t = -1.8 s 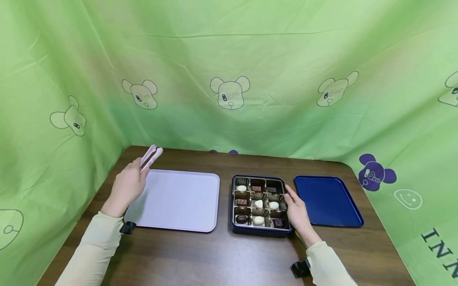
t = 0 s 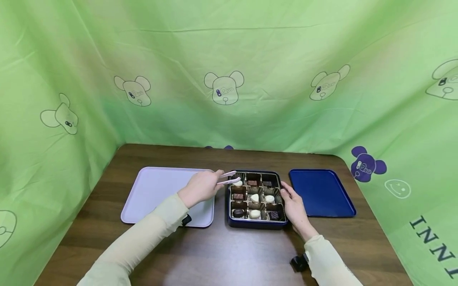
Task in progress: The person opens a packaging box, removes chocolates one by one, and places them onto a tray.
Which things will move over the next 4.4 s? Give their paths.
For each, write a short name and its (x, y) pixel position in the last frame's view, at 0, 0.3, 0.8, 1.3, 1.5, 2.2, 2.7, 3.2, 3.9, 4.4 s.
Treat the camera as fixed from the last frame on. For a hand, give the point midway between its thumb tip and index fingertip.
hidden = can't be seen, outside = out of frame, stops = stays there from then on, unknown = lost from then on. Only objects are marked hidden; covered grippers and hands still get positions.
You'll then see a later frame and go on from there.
small pink tongs: (225, 179) (229, 180) (234, 180) (238, 183) (238, 182) (238, 182) (237, 181) (236, 178) (231, 167) (216, 166)
oval white chocolate: (238, 184) (238, 184) hidden hidden hidden hidden hidden hidden (238, 169) (225, 166)
left hand: (235, 180) (238, 180) (240, 181) (246, 178) (248, 179) (250, 179) (247, 177) (243, 175) (235, 169) (223, 168)

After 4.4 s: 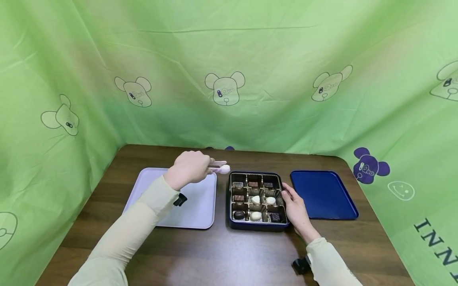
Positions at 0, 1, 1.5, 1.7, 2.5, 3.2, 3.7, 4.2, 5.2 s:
small pink tongs: (217, 167) (197, 173) (193, 177) (193, 178) (193, 181) (190, 181) (200, 177) (218, 172) (245, 180)
oval white chocolate: (226, 168) (207, 173) (202, 178) (203, 179) stops
left hand: (224, 170) (206, 176) (202, 181) (202, 181) (202, 182) (201, 180) (210, 177) (228, 171) (257, 176)

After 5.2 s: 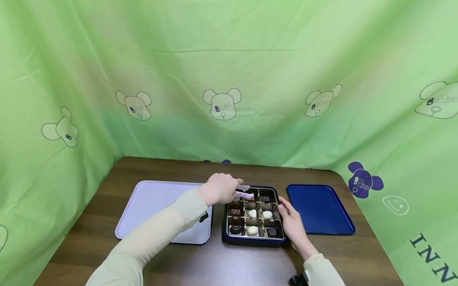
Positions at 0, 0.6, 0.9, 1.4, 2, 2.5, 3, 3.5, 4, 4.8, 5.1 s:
small pink tongs: (241, 191) (246, 193) (249, 195) (250, 196) (251, 196) (250, 197) (251, 198) (252, 199) (251, 198) (246, 189) (244, 183)
left hand: (253, 188) (253, 191) (254, 194) (257, 194) (259, 194) (260, 193) (259, 192) (264, 193) (262, 195) (253, 185) (249, 180)

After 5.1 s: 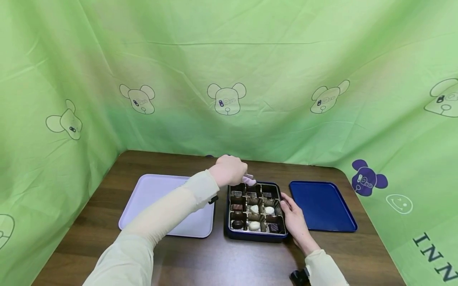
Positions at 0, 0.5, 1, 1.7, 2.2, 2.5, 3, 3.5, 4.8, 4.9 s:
small pink tongs: (247, 180) (233, 167) (213, 168) (185, 177) (181, 188) (181, 188) (181, 192) (180, 171) (225, 164) (226, 164)
rectangular brown chocolate: (252, 180) (238, 168) (220, 167) (194, 178) (187, 191) stops
left hand: (252, 177) (240, 169) (221, 171) (192, 181) (186, 190) (187, 190) (189, 192) (191, 172) (236, 164) (238, 164)

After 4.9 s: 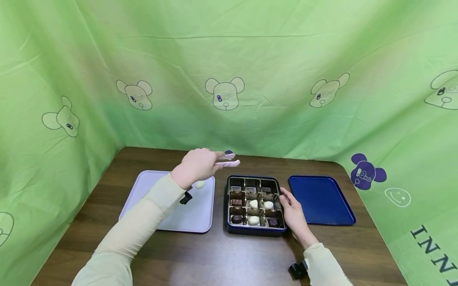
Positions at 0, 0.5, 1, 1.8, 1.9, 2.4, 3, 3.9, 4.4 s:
small pink tongs: (225, 160) (240, 172) (255, 184) (264, 191) (265, 192) (268, 194) (270, 197) (267, 191) (269, 190)
left hand: (236, 160) (251, 170) (266, 183) (273, 191) (273, 192) (275, 190) (279, 194) (276, 187) (277, 186)

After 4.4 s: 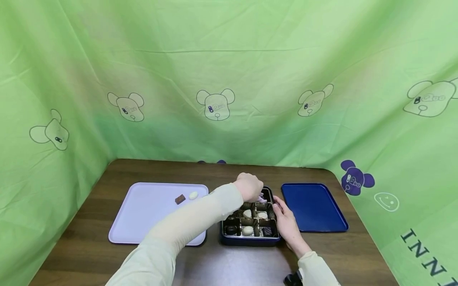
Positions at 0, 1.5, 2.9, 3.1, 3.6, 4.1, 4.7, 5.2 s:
small pink tongs: (261, 198) hidden (261, 193) (258, 189) (246, 177) (230, 172) (208, 174) (189, 184)
dark chocolate piece: hidden hidden (263, 193) (261, 188) (253, 177) (238, 172) (216, 171) (197, 181)
left hand: (269, 193) (274, 195) (266, 189) (261, 186) (251, 179) (239, 174) (218, 175) (199, 185)

